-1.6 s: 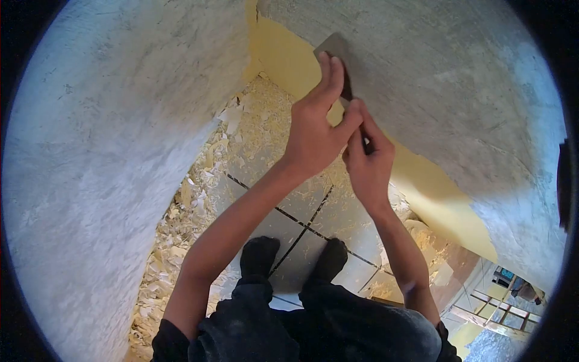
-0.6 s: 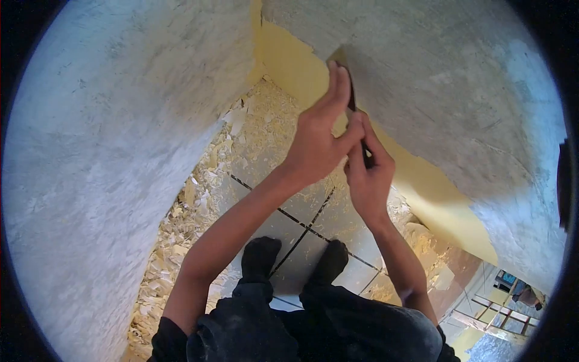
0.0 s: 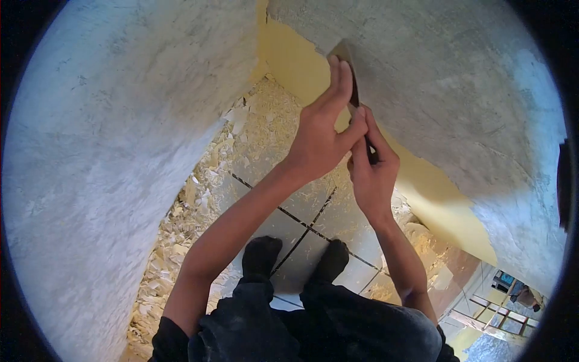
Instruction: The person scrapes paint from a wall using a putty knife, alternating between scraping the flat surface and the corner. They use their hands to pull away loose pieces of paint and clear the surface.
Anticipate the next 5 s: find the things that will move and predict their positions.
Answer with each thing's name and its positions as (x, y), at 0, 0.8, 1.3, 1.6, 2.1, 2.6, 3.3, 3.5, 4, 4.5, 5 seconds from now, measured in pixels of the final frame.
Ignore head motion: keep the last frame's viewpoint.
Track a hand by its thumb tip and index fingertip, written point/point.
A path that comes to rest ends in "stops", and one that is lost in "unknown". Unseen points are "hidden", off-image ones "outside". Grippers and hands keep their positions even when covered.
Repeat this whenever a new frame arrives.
putty knife with black and yellow handle: (355, 100) (340, 92) (340, 85) (340, 84) (348, 87) (341, 92) (334, 92) (346, 91) (327, 85) (324, 78) (331, 73)
left hand: (359, 109)/(339, 61) (353, 106)/(332, 61) (351, 103)/(333, 58) (352, 99)/(332, 53) (354, 102)/(340, 52) (346, 94)/(323, 51) (343, 90)/(320, 44) (343, 93)/(324, 43) (332, 83)/(305, 41) (331, 74)/(305, 31) (333, 71)/(307, 29)
right hand: (354, 132)/(357, 109) (342, 129)/(346, 106) (340, 120)/(345, 98) (341, 117)/(346, 95) (346, 119)/(351, 98) (339, 122)/(345, 98) (333, 108)/(338, 87) (333, 111)/(339, 89) (323, 106)/(328, 84) (324, 101)/(328, 80) (330, 101)/(336, 82)

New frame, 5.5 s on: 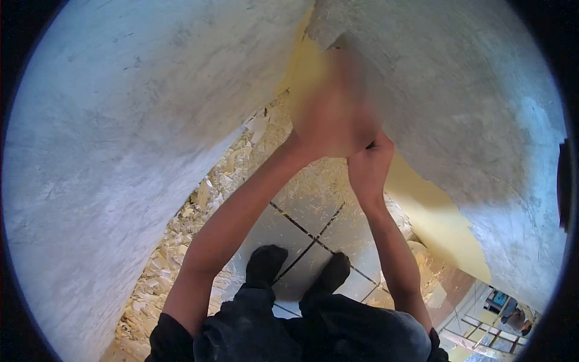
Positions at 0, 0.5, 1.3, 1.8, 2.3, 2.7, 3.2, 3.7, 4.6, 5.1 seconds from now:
putty knife with black and yellow handle: (356, 92) (348, 92) (343, 84) (331, 77) (332, 70) (336, 76) (354, 180) (381, 179) (392, 166) (393, 172)
left hand: (359, 94)/(337, 50) (357, 96)/(337, 54) (355, 94)/(333, 52) (344, 85)/(320, 48) (343, 75)/(325, 32) (345, 87)/(328, 52) (348, 180)/(349, 156) (384, 186)/(384, 154) (399, 185)/(394, 135) (395, 187)/(396, 140)
right hand: (349, 119)/(355, 99) (346, 122)/(353, 100) (342, 118)/(345, 101) (337, 108)/(341, 92) (334, 97)/(341, 78) (340, 105)/(344, 86) (354, 200)/(356, 182) (375, 195)/(377, 172) (389, 180)/(394, 158) (387, 183)/(390, 166)

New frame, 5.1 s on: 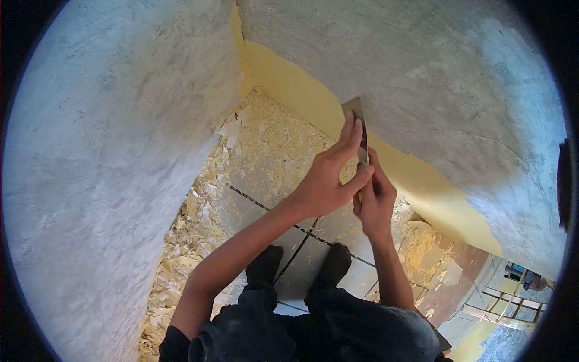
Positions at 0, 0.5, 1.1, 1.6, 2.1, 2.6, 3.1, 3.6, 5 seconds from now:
putty knife with black and yellow handle: (363, 152) (364, 147) (358, 146) (345, 132) (359, 140) (363, 147) (353, 133) (349, 129) (357, 138)
left hand: (366, 168)/(356, 117) (368, 166)/(356, 115) (361, 166)/(350, 115) (361, 149)/(339, 102) (361, 164)/(350, 112) (361, 170)/(353, 115) (364, 153)/(345, 104) (359, 153)/(340, 100) (357, 156)/(341, 110)
right hand: (359, 165)/(362, 146) (364, 162)/(363, 141) (357, 169)/(357, 150) (346, 149)/(349, 130) (360, 158)/(362, 140) (362, 165)/(362, 150) (362, 150)/(362, 131) (355, 153)/(354, 134) (359, 149)/(360, 131)

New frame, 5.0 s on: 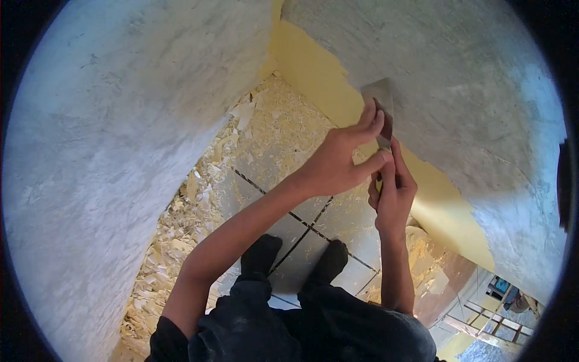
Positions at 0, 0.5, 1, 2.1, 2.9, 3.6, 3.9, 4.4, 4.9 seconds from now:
putty knife with black and yellow handle: (385, 138) (372, 122) (375, 132) (374, 140) (360, 119) (370, 132) (369, 130) (365, 122) (364, 116)
left hand: (384, 156)/(372, 108) (381, 142)/(368, 97) (376, 154)/(369, 109) (377, 163)/(365, 108) (368, 137)/(354, 93) (368, 150)/(354, 105) (371, 147)/(355, 104) (376, 145)/(362, 98) (375, 139)/(361, 91)
right hand: (384, 149)/(384, 132) (376, 137)/(375, 120) (372, 149)/(373, 133) (372, 149)/(371, 132) (360, 136)/(362, 120) (370, 150)/(371, 133) (367, 139)/(368, 122) (365, 138)/(366, 121) (365, 135)/(364, 118)

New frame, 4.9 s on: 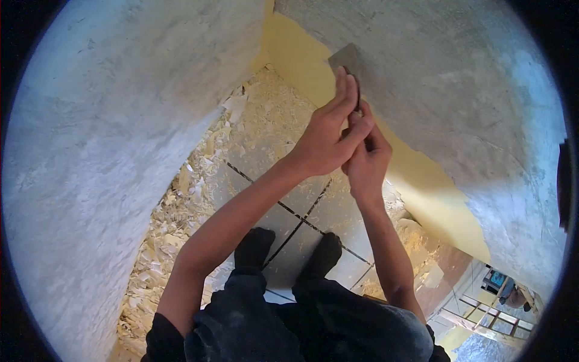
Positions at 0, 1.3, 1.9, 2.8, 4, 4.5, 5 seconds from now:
putty knife with black and yellow handle: (356, 105) (356, 105) (330, 161) (330, 164) (315, 134) (325, 115) (321, 116)
left hand: (368, 127)/(353, 80) (354, 95)/(346, 71) (329, 137)/(321, 115) (321, 90)/(320, 86) (289, 103)/(295, 101) (313, 143)/(316, 139) (367, 212)/(369, 206)
right hand: (357, 124)/(356, 108) (352, 123)/(352, 106) (331, 186)/(334, 163) (327, 194)/(323, 191) (321, 162)/(325, 161) (328, 136)/(329, 148) (311, 137)/(314, 152)

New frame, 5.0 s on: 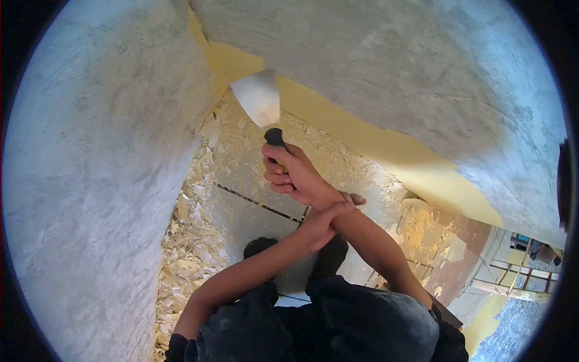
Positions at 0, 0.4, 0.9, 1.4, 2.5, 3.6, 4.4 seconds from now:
putty knife with black and yellow handle: (271, 125) (267, 146) (262, 156) (302, 121) (299, 97) (287, 92) (284, 95)
left hand: (348, 204)/(352, 197) (357, 225)/(354, 216) (354, 231)/(353, 218) (265, 135)/(269, 126) (306, 106)/(284, 73) (290, 93)/(274, 66) (293, 99)/(277, 71)
right hand: (265, 147)/(273, 159) (266, 171)/(270, 178) (265, 182)/(268, 190) (312, 139)/(322, 125) (308, 120)/(304, 103) (297, 124)/(298, 103) (292, 120)/(293, 96)

